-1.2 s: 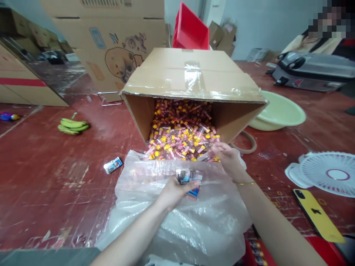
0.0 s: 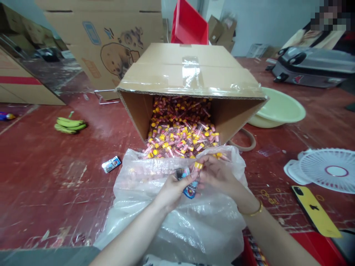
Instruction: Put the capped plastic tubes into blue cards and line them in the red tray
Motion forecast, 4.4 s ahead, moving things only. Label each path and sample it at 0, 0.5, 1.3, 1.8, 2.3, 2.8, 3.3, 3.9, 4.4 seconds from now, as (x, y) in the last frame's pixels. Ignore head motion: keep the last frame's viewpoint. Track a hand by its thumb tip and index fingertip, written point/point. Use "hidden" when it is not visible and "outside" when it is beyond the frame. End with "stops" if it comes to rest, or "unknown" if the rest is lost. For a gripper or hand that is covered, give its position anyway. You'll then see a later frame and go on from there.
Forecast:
stack of blue cards: (186, 182) (190, 178) (201, 191) (201, 187) (201, 184) (187, 179) (184, 174) (187, 177) (192, 180)
yellow-capped plastic tube: (195, 174) (202, 178) (273, 208) outside hidden hidden hidden hidden hidden
yellow-capped plastic tube: hidden hidden hidden hidden hidden hidden (207, 154) (212, 155) (202, 163)
left hand: (200, 172)/(201, 173) (206, 179)/(204, 178) (215, 188)/(210, 180) unknown
right hand: (195, 179)/(199, 166) (192, 194)/(203, 170) (291, 217)/(287, 213) outside unknown

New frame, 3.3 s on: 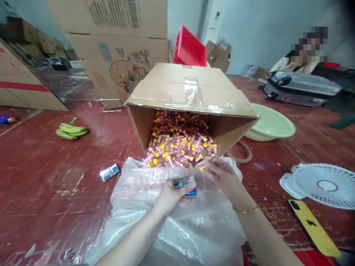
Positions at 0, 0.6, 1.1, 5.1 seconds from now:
stack of blue cards: (185, 185) (188, 188) (192, 192) (181, 190)
yellow-capped plastic tube: (207, 166) (212, 167) (203, 174) hidden
left hand: (196, 184)/(193, 185) (203, 197)/(194, 192) (207, 203)/(196, 197) (192, 187)/(190, 187)
right hand: (209, 162)/(207, 162) (212, 172)/(215, 162) (203, 176)/(206, 171) unknown

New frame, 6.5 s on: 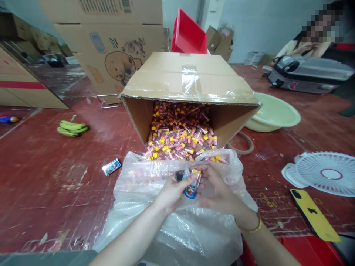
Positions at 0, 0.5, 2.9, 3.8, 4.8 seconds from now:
stack of blue cards: (185, 181) (188, 179) (199, 187) (183, 184) (185, 187)
yellow-capped plastic tube: (194, 180) (201, 181) hidden hidden hidden
yellow-capped plastic tube: hidden hidden hidden (197, 150) (198, 176)
left hand: (200, 175)/(200, 174) (205, 179)/(203, 180) (210, 185)/(200, 178) (194, 180)/(192, 182) (200, 185)/(198, 186)
right hand: (192, 195)/(196, 171) (193, 196)/(202, 173) (217, 158)/(214, 149) (201, 153)/(199, 146) (201, 174)/(202, 172)

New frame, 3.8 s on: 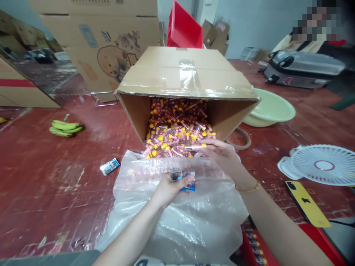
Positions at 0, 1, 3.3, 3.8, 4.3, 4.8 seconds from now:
stack of blue cards: (184, 181) (187, 184) hidden hidden hidden (190, 203)
yellow-capped plastic tube: (196, 147) (199, 172) outside outside hidden hidden
left hand: (195, 177)/(193, 179) (201, 182)/(199, 182) unknown
right hand: (201, 149)/(199, 143) (202, 170)/(202, 169) outside outside outside/(329, 259) (186, 205)/(169, 177)

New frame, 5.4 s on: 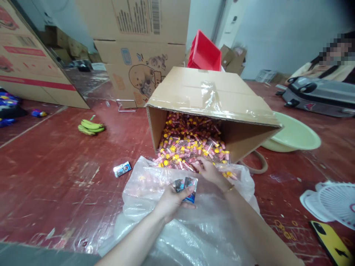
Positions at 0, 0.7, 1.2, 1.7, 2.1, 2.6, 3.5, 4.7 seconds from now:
stack of blue cards: (186, 188) (195, 192) (196, 193) (197, 191) (203, 190) (205, 191) (214, 200) (198, 199)
yellow-capped plastic tube: hidden (224, 172) (221, 178) (208, 190) (218, 195) (221, 196) hidden hidden
left hand: (196, 187)/(194, 187) (207, 193)/(204, 191) (210, 199)/(205, 199) (214, 188)/(212, 188) (222, 194)/(218, 195) (225, 197)/(219, 193) (230, 203)/(219, 197) (215, 209)/(207, 207)
right hand: (195, 164)/(193, 162) (224, 175)/(224, 165) (224, 181)/(229, 176) (207, 196)/(211, 181) (207, 208)/(220, 187) (211, 206)/(222, 189) unknown

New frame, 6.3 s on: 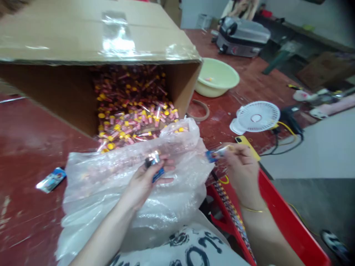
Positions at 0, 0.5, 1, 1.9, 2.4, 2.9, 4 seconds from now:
stack of blue cards: (155, 165) (148, 164) (146, 166) (142, 168) (142, 170) (141, 167) (143, 163)
yellow-capped plastic tube: hidden hidden hidden (155, 136) (151, 148) (153, 150) (158, 160)
left hand: (166, 162)/(168, 158) (162, 159)/(159, 155) (156, 164)/(157, 164) (155, 166)/(155, 169) (153, 163)/(156, 164) (153, 156)/(159, 155) (157, 157)/(162, 155)
right hand: (227, 154)/(230, 152) (221, 178)/(221, 182) (224, 153)/(229, 150) (160, 143)/(158, 131) (151, 147)/(156, 140) (154, 146)/(159, 141) (156, 162)/(161, 154)

